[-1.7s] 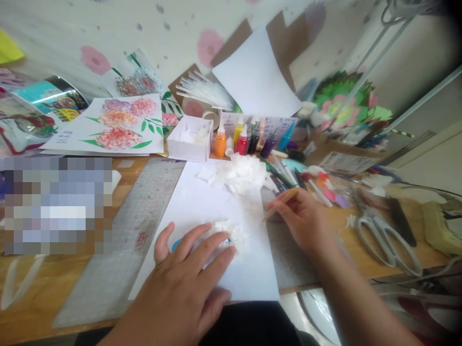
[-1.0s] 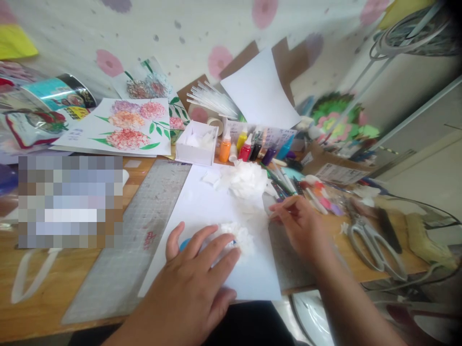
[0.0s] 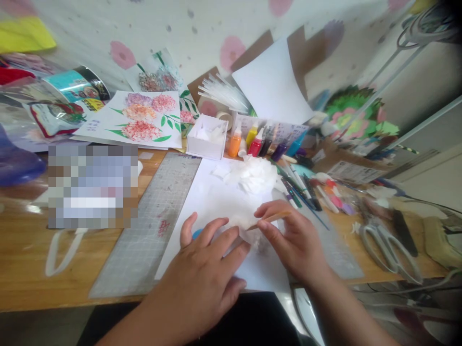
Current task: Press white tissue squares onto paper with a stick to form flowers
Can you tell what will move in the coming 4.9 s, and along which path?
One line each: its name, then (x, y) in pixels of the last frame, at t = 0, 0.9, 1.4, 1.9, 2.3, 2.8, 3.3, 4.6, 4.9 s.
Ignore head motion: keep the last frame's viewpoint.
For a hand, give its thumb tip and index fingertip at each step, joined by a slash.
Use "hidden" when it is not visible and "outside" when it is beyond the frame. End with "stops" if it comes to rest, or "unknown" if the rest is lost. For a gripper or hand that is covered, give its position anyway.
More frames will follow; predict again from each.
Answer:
flat wooden craft stick: (266, 220) (276, 221) (267, 220) (268, 219) (268, 220) (270, 221) (273, 228) (273, 228) (276, 223)
left hand: (241, 274)/(251, 252) (231, 268)/(243, 251) (237, 272)/(247, 251) (238, 270)/(249, 250) (239, 271)/(247, 246) (238, 269)/(245, 247) (238, 268)/(247, 242) (236, 272)/(251, 251) (237, 270)/(249, 245)
right hand: (261, 220)/(263, 226) (270, 219)/(270, 224) (263, 218)/(265, 228) (264, 218)/(265, 226) (260, 220)/(263, 232) (264, 221)/(265, 229) (264, 227)/(265, 236) (266, 227)/(266, 235) (267, 224)/(267, 232)

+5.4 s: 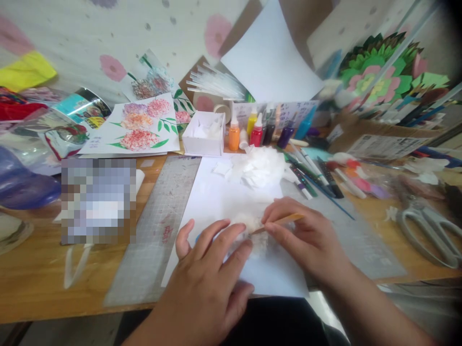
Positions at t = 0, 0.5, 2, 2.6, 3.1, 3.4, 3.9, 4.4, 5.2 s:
flat wooden craft stick: (277, 223) (276, 224) (281, 235) (281, 224) (297, 199) (288, 196) (287, 199) (291, 203) (284, 243)
left hand: (243, 275)/(253, 249) (243, 276)/(254, 249) (245, 274)/(253, 248) (243, 276)/(254, 248) (243, 273)/(253, 248) (244, 274)/(254, 249) (245, 276)/(254, 250) (246, 277)/(255, 253) (253, 283)/(255, 251)
right hand: (268, 224)/(268, 233) (268, 226)/(268, 235) (270, 234)/(273, 245) (274, 220)/(275, 229) (290, 198)/(286, 200) (281, 195)/(275, 201) (280, 198)/(272, 204) (284, 201)/(278, 207) (274, 247)/(270, 252)

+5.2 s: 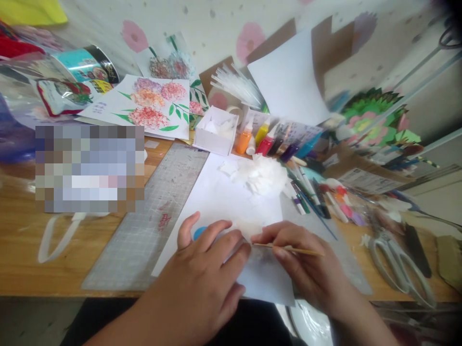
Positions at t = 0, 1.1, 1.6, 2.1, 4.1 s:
flat wooden craft stick: (287, 249) (270, 237) (285, 227) (312, 217) (312, 213)
left hand: (247, 283)/(253, 252) (237, 275)/(253, 253) (234, 267)/(247, 242) (236, 269)/(245, 246) (256, 244)/(258, 225)
right hand: (276, 251)/(273, 255) (261, 234)/(259, 242) (287, 219)/(284, 227) (311, 212)/(304, 216) (313, 208)/(307, 210)

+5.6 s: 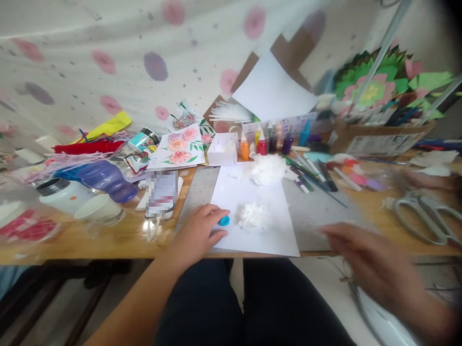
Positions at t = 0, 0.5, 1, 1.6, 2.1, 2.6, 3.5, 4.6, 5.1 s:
left hand: (223, 230)/(229, 216) (224, 253)/(225, 220) (235, 267)/(234, 221) (230, 263)/(229, 214) (225, 252)/(218, 201) (234, 253)/(233, 211) (240, 269)/(231, 223) (224, 238)/(221, 197) (235, 257)/(234, 209)
right hand: (333, 244)/(313, 239) (288, 260)/(276, 240) (292, 259)/(277, 241) stops

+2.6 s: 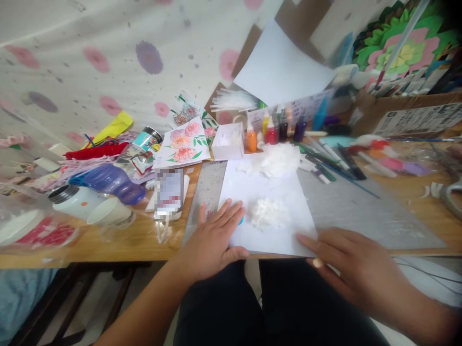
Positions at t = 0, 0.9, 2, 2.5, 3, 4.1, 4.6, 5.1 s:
left hand: (250, 255)/(245, 208) (258, 270)/(244, 221) (237, 241)/(230, 194) (252, 260)/(246, 206) (244, 280)/(231, 217) (248, 273)/(238, 228) (250, 259)/(238, 219) (237, 234)/(230, 206)

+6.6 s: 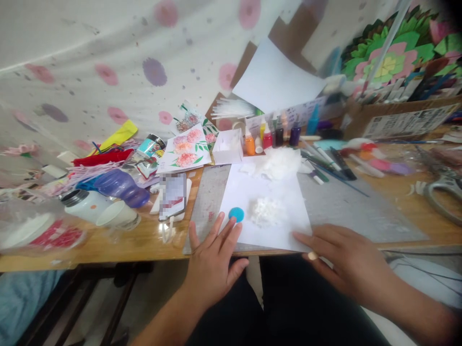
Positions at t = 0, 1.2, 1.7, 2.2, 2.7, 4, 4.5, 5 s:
flat wooden craft stick: (312, 256) (319, 261) (415, 264) hidden hidden (284, 164) (277, 175) (277, 175)
white paper sheet with blue circle and tissue flower: (263, 199) (263, 199) (280, 217) (281, 226) (246, 205) (249, 199) stops
pile of white tissue squares: (281, 163) (281, 163) (288, 176) (255, 182) (216, 186) (221, 179) stops
left hand: (243, 256)/(243, 227) (224, 257)/(225, 237) (212, 258)/(218, 234) (273, 287)/(281, 286) (282, 280)/(285, 246) (274, 196)/(271, 199) stops
right hand: (311, 252)/(295, 237) (312, 249)/(303, 250) (377, 255)/(360, 255) (358, 211)/(353, 210) (278, 165)/(279, 160) (270, 168)/(278, 173) (270, 189)/(278, 187) (268, 189)/(279, 188)

